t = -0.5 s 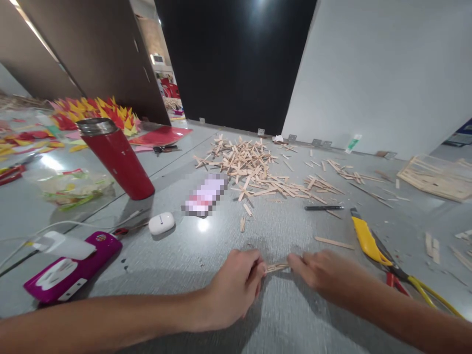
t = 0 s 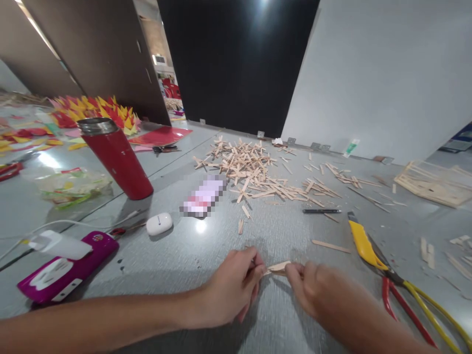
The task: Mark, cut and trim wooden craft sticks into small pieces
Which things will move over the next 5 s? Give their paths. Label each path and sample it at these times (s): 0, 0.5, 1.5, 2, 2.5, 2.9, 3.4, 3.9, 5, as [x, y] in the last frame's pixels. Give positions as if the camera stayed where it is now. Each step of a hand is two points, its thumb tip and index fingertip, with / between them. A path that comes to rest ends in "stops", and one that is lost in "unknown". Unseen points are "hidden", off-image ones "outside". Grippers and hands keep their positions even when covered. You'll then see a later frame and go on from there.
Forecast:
wooden craft stick: [276, 267] [272, 270] [276, 262] [271, 259] [269, 253] [275, 261] [274, 261] [274, 259] [274, 256]
slim gold craft knife: [289, 273] [285, 276] [293, 268] [291, 275] [289, 268] [294, 268] [286, 283] [285, 279] [296, 273]
left hand: [272, 269]/[260, 280] [266, 270]/[258, 281] [270, 272]/[261, 284] [253, 274]/[256, 285] [259, 266]/[257, 282] [260, 268]/[256, 284] [258, 269]/[257, 285] [258, 264]/[254, 282] [259, 250]/[250, 273]

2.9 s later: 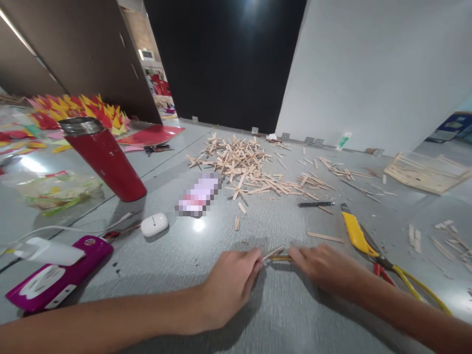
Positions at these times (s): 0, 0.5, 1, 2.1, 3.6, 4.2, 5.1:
slim gold craft knife: [291, 259] [284, 274] [282, 270] [292, 263] [288, 275] [274, 270] [296, 256]
left hand: [258, 261]/[254, 276] [256, 262]/[255, 277] [255, 258]/[253, 274] [256, 244]/[248, 267] [260, 265]/[258, 284] [257, 261]/[254, 277] [261, 253]/[252, 275]
right hand: [303, 258]/[294, 262] [297, 289]/[294, 286] [298, 281]/[292, 279] [327, 288]/[293, 256] [287, 284]/[299, 297] [274, 269]/[266, 287] [329, 261]/[302, 264]

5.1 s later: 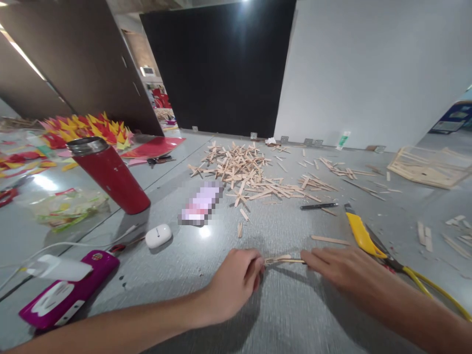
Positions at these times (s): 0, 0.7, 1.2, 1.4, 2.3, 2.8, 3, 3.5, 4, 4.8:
wooden craft stick: [277, 259] [279, 262] [280, 266] [278, 265] [269, 245] [268, 242] [274, 249] [272, 249] [262, 241] [267, 248]
slim gold craft knife: [301, 261] [298, 269] [294, 283] [286, 285] [298, 260] [284, 268] [300, 259] [296, 260] [290, 263] [294, 263]
left hand: [265, 259]/[257, 283] [267, 264]/[259, 290] [265, 268]/[258, 289] [265, 269]/[257, 290] [270, 258]/[272, 279] [269, 254]/[264, 283] [274, 265]/[264, 289] [271, 266]/[261, 287] [266, 252]/[261, 276] [269, 263]/[259, 284]
right hand: [336, 265]/[308, 269] [325, 276]/[298, 267] [313, 294]/[299, 295] [307, 298]/[305, 306] [301, 264]/[296, 277] [285, 277]/[276, 298] [291, 262]/[309, 281] [290, 259]/[311, 275] [291, 270]/[306, 295] unknown

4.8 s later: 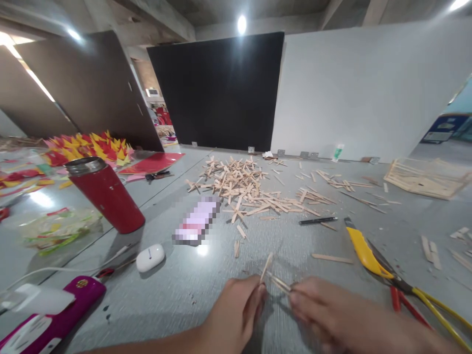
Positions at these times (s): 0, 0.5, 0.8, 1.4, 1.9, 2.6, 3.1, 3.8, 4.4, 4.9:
slim gold craft knife: [295, 286] [297, 285] [282, 288] [295, 281] [283, 289] [277, 291] [287, 290] [291, 292] [283, 296] [291, 277]
left hand: [268, 286]/[257, 312] [273, 291]/[259, 317] [267, 285]/[258, 313] [271, 288]/[265, 317] [265, 287]/[258, 313] [264, 278]/[261, 307] [262, 285]/[262, 310] [264, 294]/[263, 314] [262, 289]/[265, 312] [258, 278]/[259, 302]

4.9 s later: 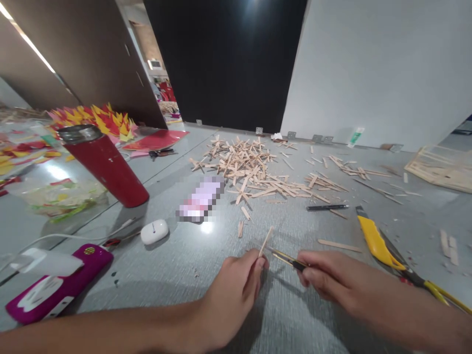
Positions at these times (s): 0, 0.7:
wooden craft stick: [264, 244] [278, 255]
slim gold craft knife: [295, 263] [300, 279]
left hand: [261, 260]/[261, 282] [265, 272]/[260, 292]
right hand: [300, 270]/[298, 282] [284, 306]/[303, 311]

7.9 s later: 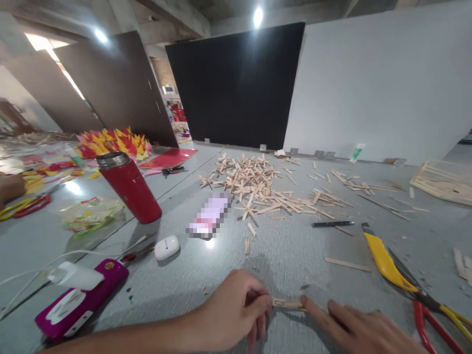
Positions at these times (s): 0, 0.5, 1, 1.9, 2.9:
wooden craft stick: [285, 304] [285, 295] [290, 301] [286, 291] [266, 282]
slim gold craft knife: hidden [315, 317] [326, 305] [320, 313] hidden
left hand: [278, 303]/[266, 322] [282, 299]/[261, 328] [280, 302]/[262, 332] [283, 295]/[265, 318] [276, 271]/[252, 286]

